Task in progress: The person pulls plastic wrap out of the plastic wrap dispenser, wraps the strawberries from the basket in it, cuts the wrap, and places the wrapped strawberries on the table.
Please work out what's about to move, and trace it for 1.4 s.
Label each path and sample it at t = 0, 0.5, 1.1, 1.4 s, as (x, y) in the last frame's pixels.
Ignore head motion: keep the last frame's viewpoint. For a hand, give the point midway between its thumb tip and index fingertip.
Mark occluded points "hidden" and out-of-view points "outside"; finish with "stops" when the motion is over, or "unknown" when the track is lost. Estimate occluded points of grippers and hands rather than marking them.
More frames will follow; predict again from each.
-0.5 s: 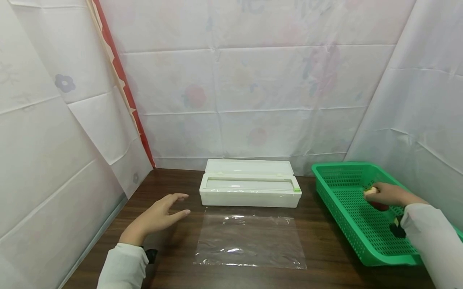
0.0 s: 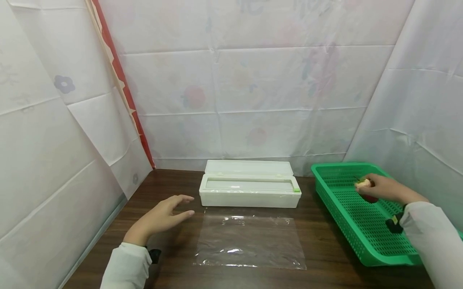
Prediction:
red strawberry with green stem: (367, 189) (359, 183) (351, 177) (342, 176)
left hand: (186, 207) (189, 207) (194, 208) (197, 209)
right hand: (354, 186) (348, 179) (340, 175) (331, 174)

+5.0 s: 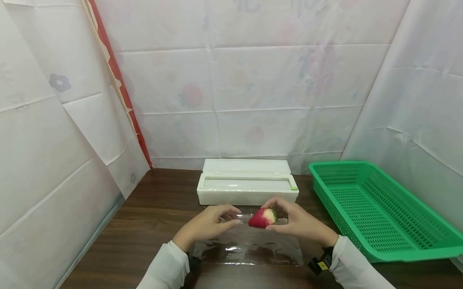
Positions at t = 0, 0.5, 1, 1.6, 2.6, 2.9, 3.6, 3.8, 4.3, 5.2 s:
red strawberry with green stem: (262, 218) (255, 221) (251, 222) (250, 230) (249, 248) (249, 246) (245, 247) stops
left hand: (235, 219) (240, 224) (242, 227) (240, 232) (240, 253) (239, 251) (235, 250) (235, 250) (233, 250) (231, 245)
right hand: (261, 220) (252, 224) (248, 225) (248, 232) (248, 251) (247, 248) (243, 249) (242, 249) (242, 249) (247, 244)

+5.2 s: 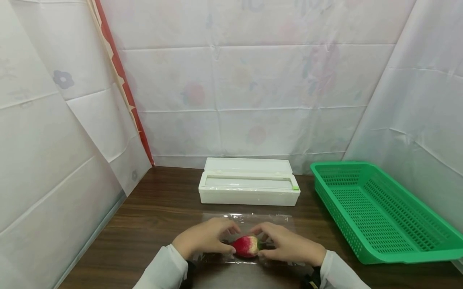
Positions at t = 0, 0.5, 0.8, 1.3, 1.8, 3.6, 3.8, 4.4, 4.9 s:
left hand: (232, 244) (219, 248) (218, 260) (221, 259) (222, 261) (229, 242) (240, 245) stops
right hand: (248, 243) (263, 248) (265, 260) (265, 260) (265, 261) (256, 238) (255, 238) (255, 239) (263, 240)

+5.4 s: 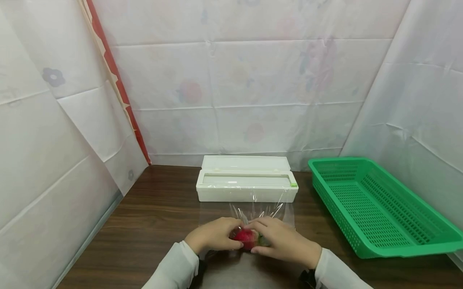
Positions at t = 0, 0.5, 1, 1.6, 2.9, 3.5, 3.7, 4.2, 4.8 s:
red strawberry with green stem: (247, 238) (245, 239) (245, 237) (247, 234) (248, 228) (249, 227) (248, 227) (249, 226) (248, 223)
clear plastic wrap sheet: (247, 220) (246, 220) (246, 218) (247, 215) (248, 213) (249, 213) (249, 213) (248, 213) (247, 210)
left hand: (239, 240) (238, 238) (236, 233) (237, 234) (240, 231) (240, 231) (240, 231) (241, 228) (241, 223)
right hand: (243, 241) (242, 239) (241, 234) (241, 229) (246, 226) (255, 222) (263, 222) (253, 219) (244, 226)

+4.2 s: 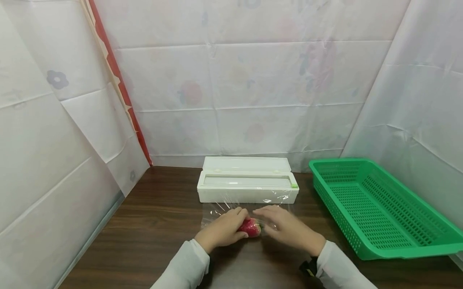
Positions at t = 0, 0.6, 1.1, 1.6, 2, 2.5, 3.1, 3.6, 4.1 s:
red strawberry with green stem: (250, 227) (249, 224) (248, 220) (248, 219) (248, 216) (249, 215) stops
left hand: (242, 229) (242, 224) (239, 223) (239, 222) (236, 220) stops
right hand: (254, 220) (244, 227) (245, 222) (245, 220) (244, 218) (244, 215) (245, 211) stops

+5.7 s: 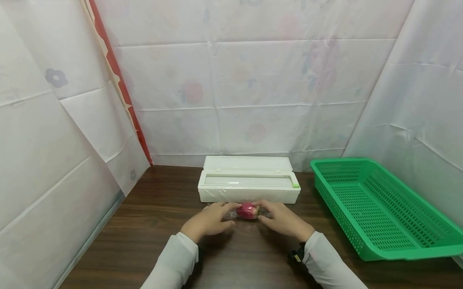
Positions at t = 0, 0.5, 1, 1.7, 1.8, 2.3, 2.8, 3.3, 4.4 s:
left hand: (231, 214) (215, 195) (196, 182) stops
right hand: (249, 212) (251, 209) (253, 207) (253, 207) (254, 206) (274, 186) (287, 183) (287, 187) (286, 188)

